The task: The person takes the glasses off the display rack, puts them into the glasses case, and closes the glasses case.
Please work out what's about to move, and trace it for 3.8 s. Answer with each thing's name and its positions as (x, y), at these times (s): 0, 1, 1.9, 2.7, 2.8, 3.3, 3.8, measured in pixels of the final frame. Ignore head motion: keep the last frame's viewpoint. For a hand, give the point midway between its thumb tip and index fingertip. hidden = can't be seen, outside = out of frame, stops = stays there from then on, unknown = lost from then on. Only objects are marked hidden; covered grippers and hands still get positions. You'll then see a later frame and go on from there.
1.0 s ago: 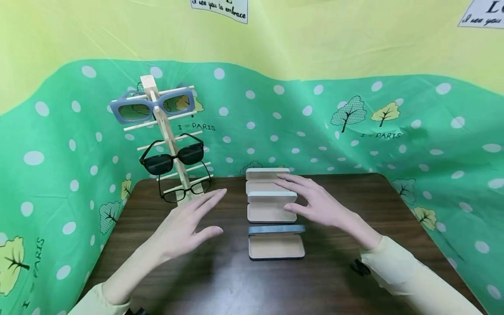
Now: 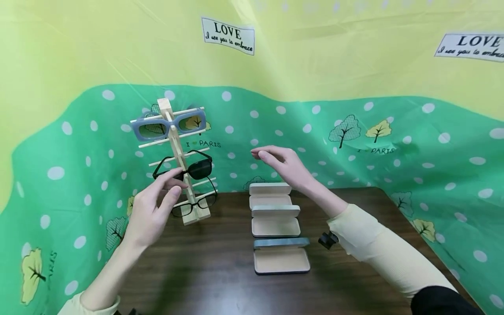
blue-framed sunglasses: (169, 124) (169, 124) (170, 126) (170, 127) (170, 126) (188, 139) (221, 160)
left hand: (187, 178) (137, 143) (142, 131) (144, 128) (144, 128) (158, 143) (193, 159)
right hand: (264, 153) (230, 121) (209, 118) (209, 118) (210, 118) (229, 126) (258, 144)

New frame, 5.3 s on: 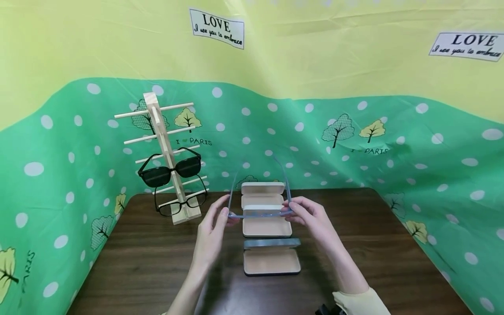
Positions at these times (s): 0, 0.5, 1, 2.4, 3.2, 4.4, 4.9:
blue-framed sunglasses: (261, 214) (265, 224) (268, 230) stops
left hand: (235, 202) (241, 211) (246, 217) (248, 222) (250, 223) stops
right hand: (294, 204) (298, 214) (301, 218) (300, 221) (300, 220) (298, 217) (297, 217)

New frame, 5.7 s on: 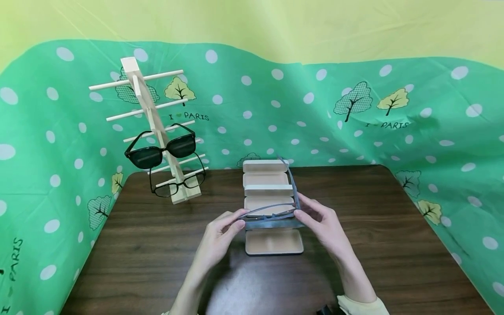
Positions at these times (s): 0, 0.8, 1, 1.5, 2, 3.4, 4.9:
blue-framed sunglasses: (269, 217) (269, 218) (269, 218) (269, 218) (271, 222) (279, 240) (276, 240)
left hand: (254, 217) (253, 219) (253, 219) (253, 219) (254, 219) (261, 239) (260, 238)
right hand: (303, 203) (302, 206) (301, 206) (300, 211) (301, 216) (308, 235) (306, 235)

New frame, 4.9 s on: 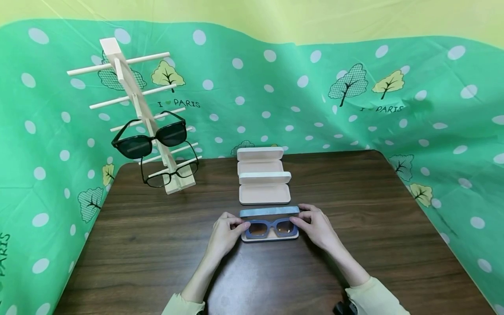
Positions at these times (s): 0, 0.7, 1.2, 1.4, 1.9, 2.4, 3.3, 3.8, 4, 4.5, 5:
left hand: (255, 227) (254, 225) (253, 224) (251, 224) (248, 214) (247, 216) (257, 220) stops
right hand: (301, 222) (302, 221) (305, 219) (306, 218) (310, 208) (305, 205) (296, 215) stops

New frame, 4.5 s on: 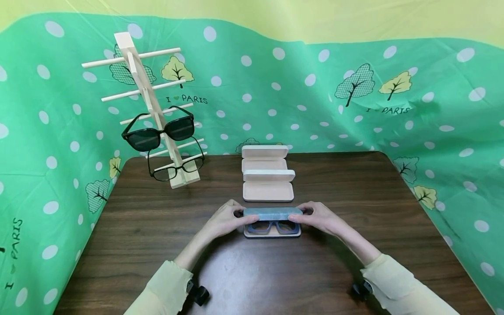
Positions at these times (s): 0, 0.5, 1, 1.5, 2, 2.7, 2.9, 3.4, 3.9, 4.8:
left hand: (258, 215) (259, 216) (259, 217) (259, 218) (259, 220) (260, 227) (260, 228) (255, 221) (227, 196) (183, 174)
right hand: (301, 214) (301, 216) (301, 217) (301, 217) (300, 219) (299, 227) (299, 227) (298, 219) (294, 189) (253, 154)

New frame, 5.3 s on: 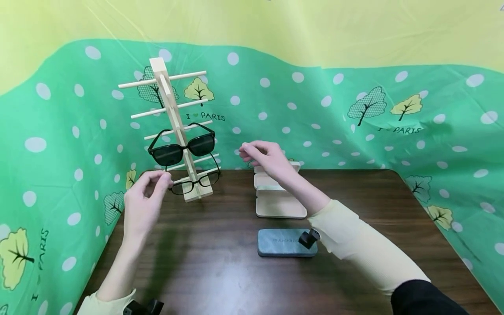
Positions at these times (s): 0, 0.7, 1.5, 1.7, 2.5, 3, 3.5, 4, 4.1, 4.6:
black sunglasses: (184, 149) (184, 149) (184, 149) (185, 149) (201, 166) (230, 180) (257, 192) (270, 201) (273, 204) (281, 211)
left hand: (175, 175) (153, 157) (156, 151) (156, 152) (172, 170) (203, 183) (232, 188) (247, 191) (250, 192) (263, 202)
right hand: (247, 148) (225, 134) (216, 135) (217, 134) (234, 145) (263, 164) (291, 181) (305, 195) (308, 197) (315, 203)

